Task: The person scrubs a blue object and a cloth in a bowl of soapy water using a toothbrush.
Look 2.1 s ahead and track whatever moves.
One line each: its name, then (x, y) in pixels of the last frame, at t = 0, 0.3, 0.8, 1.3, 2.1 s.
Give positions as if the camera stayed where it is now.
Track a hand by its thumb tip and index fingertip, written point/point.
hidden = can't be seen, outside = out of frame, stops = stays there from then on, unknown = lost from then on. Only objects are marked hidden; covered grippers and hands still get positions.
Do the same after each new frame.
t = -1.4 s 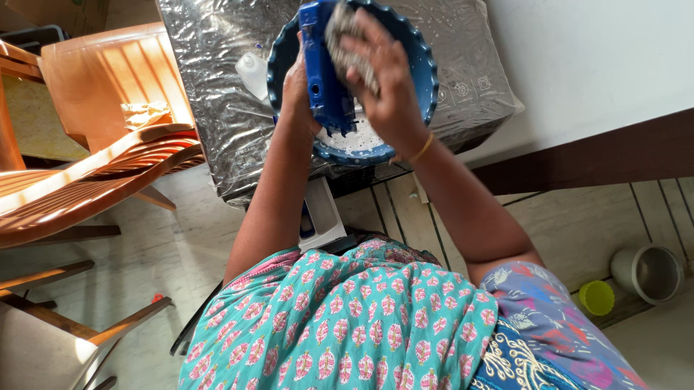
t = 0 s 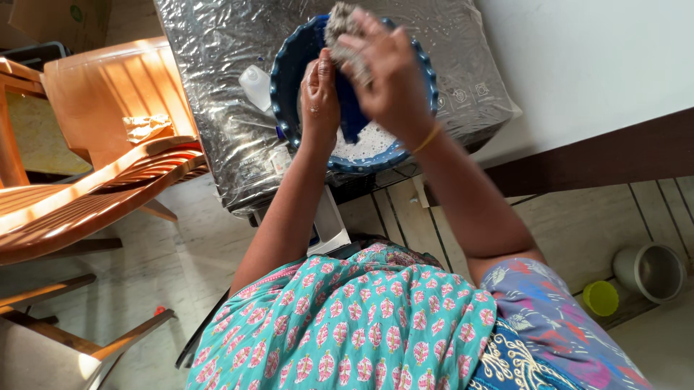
blue plastic casing: (346, 100) (333, 72) (317, 60) (327, 57) (329, 68)
grey cloth: (346, 37) (357, 124) (332, 83) (342, 80) (383, 71)
left hand: (325, 55)/(343, 71) (311, 57)/(325, 65) (299, 57)/(316, 61) (322, 67)/(340, 69) (313, 67)/(328, 68)
right hand: (348, 65)/(344, 42) (369, 137)/(360, 118) (343, 117)/(332, 93) (343, 112)/(343, 95) (365, 99)/(373, 70)

